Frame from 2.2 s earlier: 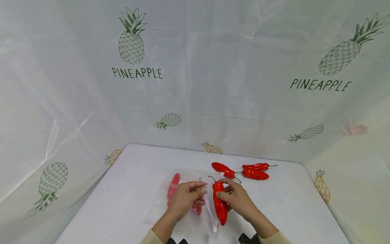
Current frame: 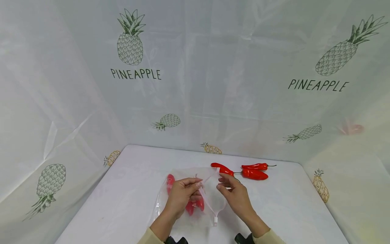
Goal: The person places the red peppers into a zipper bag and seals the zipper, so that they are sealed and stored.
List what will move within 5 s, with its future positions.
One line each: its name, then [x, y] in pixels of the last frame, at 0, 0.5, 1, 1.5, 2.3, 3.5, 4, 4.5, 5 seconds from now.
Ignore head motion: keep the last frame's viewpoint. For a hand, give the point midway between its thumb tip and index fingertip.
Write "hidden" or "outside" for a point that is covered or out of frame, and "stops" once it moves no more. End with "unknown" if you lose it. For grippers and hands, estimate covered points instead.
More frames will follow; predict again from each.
red pepper: [200, 199] [197, 199] [196, 200] [193, 199] [191, 200] [193, 199] stops
red pepper: [222, 169] [222, 169] [222, 169] [222, 169] [221, 173] [233, 166] [235, 172] [232, 181] [227, 187]
right hand: [220, 182] [232, 170] [234, 165] [228, 164] [222, 170] [236, 163] [238, 170] [233, 179] [227, 186]

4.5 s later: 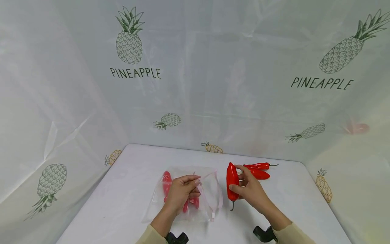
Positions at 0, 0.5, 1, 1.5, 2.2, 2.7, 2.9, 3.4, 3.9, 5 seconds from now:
clear zipper bag with pink seal: [184, 195] [184, 195] [185, 195] [186, 197] [189, 206] [191, 200] [191, 201] [190, 200] stops
red pepper: [232, 182] [228, 188] [224, 193] [221, 199] [218, 191] [215, 191] [215, 191] [199, 195] [198, 189] [195, 188]
left hand: [201, 182] [201, 181] [202, 180] [206, 185] [213, 197] [207, 187] stops
right hand: [234, 179] [228, 186] [223, 191] [219, 195] [218, 187] [216, 189] [216, 188] [213, 189] [223, 183] [239, 172]

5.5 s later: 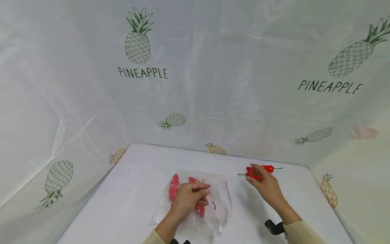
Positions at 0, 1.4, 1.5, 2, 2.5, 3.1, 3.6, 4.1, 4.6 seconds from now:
red pepper: [258, 176] [258, 176] [258, 176] [258, 175] [257, 177] [253, 180] [249, 176] [248, 176] [246, 180]
right hand: [251, 173] [262, 174] [262, 174] [260, 175] [259, 177] [254, 179] [251, 171] stops

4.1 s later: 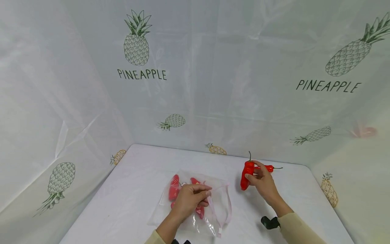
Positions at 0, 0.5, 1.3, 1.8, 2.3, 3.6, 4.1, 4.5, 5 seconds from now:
red pepper: [247, 176] [246, 179] [244, 196] [239, 209] [237, 216] [218, 201] [208, 203] stops
right hand: [252, 170] [251, 173] [246, 185] [237, 198] [230, 206] [220, 191] [221, 197] [228, 192] [242, 180]

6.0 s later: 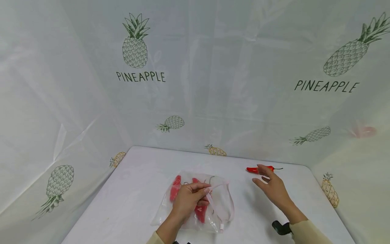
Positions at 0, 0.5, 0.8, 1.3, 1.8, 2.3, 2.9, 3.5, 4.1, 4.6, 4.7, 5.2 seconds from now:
red pepper: [260, 170] [260, 170] [260, 170] [261, 170] [255, 170] [248, 170] [241, 168] [239, 169] [240, 172] [243, 172] [243, 172] [244, 181]
right hand: [258, 175] [264, 172] [263, 171] [263, 172] [257, 173] [251, 172] [243, 170] [242, 172] [240, 173] [243, 175] [245, 177] [247, 180]

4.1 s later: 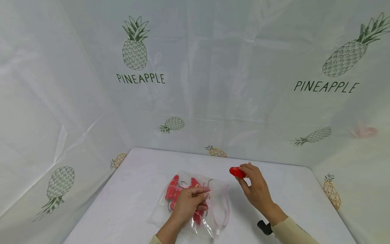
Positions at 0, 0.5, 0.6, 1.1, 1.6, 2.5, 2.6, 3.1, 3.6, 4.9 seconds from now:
clear zipper bag with pink seal: [191, 203] [191, 203] [191, 203] [190, 203] [191, 202] [195, 208] [195, 208] [198, 207] [198, 202] [198, 207]
red pepper: [199, 206] [199, 206] [199, 206] [199, 206] [200, 206] [205, 213] [205, 213] [206, 209] hidden hidden
red pepper: [239, 173] [242, 173] [243, 173] [243, 182] [234, 199] [224, 211] [224, 209] [221, 195] [212, 193] [214, 199]
left hand: [210, 194] [211, 195] [210, 195] [210, 194] [210, 192] [216, 197] [217, 198] [220, 199] [210, 186] [215, 199]
right hand: [240, 174] [242, 176] [245, 178] [247, 181] [234, 195] [224, 208] [224, 206] [221, 193] [224, 198] [231, 191]

